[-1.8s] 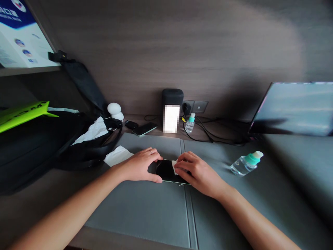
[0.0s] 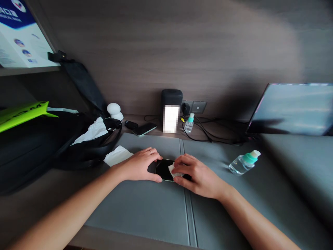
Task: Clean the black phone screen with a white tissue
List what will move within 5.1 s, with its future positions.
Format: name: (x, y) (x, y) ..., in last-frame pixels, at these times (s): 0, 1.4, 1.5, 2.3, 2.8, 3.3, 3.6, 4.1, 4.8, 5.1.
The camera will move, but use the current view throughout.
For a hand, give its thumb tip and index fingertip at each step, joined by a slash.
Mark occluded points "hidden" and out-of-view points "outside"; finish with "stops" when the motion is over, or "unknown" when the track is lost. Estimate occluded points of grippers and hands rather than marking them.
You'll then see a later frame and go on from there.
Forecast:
folded white tissue: (172, 170) (171, 170) (172, 169) (172, 169) (175, 168) (180, 167) (180, 168) (179, 170) (180, 168) (180, 167)
right hand: (177, 177)/(173, 175) (173, 173)/(170, 172) (174, 170)/(171, 173) (175, 169)/(172, 171) (177, 169)/(174, 170) (180, 168)/(178, 171) stops

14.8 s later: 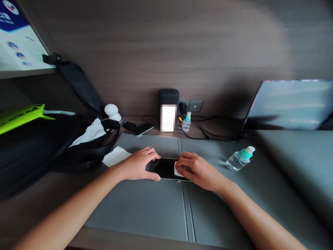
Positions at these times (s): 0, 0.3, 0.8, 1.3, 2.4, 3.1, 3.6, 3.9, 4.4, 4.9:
folded white tissue: (178, 169) (178, 169) (178, 169) (177, 171) (174, 171) (177, 169) (173, 172) (176, 172) (179, 166) (171, 171)

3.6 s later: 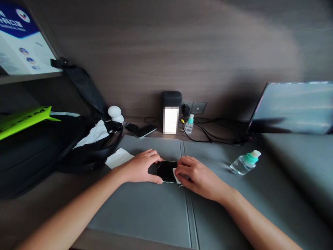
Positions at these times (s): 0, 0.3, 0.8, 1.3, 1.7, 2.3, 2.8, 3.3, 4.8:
folded white tissue: (176, 175) (179, 175) (182, 169) (174, 174) (172, 172) (159, 168) (167, 168) (190, 176) (179, 168)
right hand: (180, 173)/(178, 177) (182, 171)/(181, 176) (182, 170)/(181, 174) (179, 173)/(173, 174) (177, 175)/(170, 174) (163, 198)/(156, 175) (172, 180)/(166, 173) (198, 187)/(186, 178) (179, 172)/(176, 171)

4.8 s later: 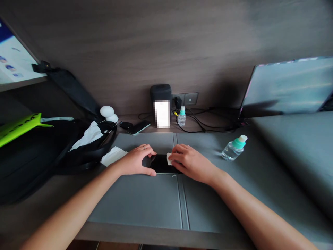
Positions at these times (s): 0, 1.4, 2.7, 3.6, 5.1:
folded white tissue: (170, 159) (151, 165) (152, 167) (157, 164) (165, 164)
right hand: (170, 163)/(168, 163) (156, 181)/(150, 168) (159, 182)/(153, 173) (159, 176)/(155, 170) (168, 163)/(168, 166)

